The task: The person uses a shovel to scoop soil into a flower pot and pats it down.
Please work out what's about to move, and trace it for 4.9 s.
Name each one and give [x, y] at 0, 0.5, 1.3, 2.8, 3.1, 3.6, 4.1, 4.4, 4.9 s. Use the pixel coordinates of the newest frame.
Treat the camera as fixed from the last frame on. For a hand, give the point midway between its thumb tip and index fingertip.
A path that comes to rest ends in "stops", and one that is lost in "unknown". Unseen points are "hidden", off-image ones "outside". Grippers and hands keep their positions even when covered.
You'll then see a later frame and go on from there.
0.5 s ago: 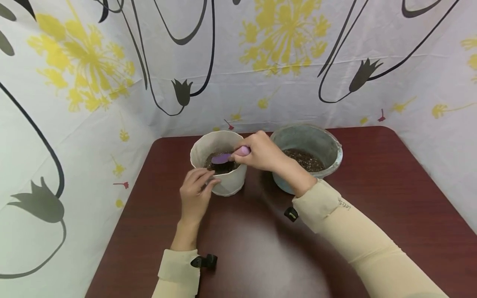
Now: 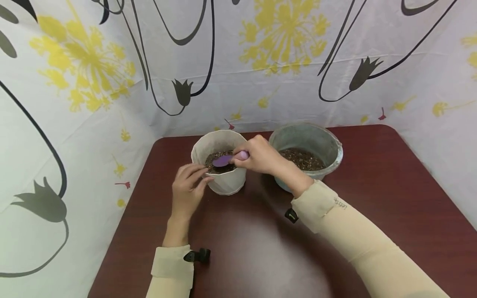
small purple shovel: [231, 158] [234, 150] [239, 147] [235, 156] stops
left hand: [215, 174] [233, 176] [224, 176] [219, 174] [217, 175] [220, 176] [219, 176] [224, 177] [224, 178]
right hand: [237, 158] [241, 151] [239, 147] [240, 157] [244, 158] stops

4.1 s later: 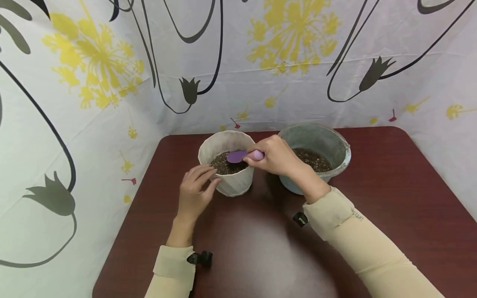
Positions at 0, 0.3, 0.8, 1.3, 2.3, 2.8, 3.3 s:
left hand: [225, 175] [229, 176] [229, 177] [229, 175] [241, 170] [229, 170] [230, 170]

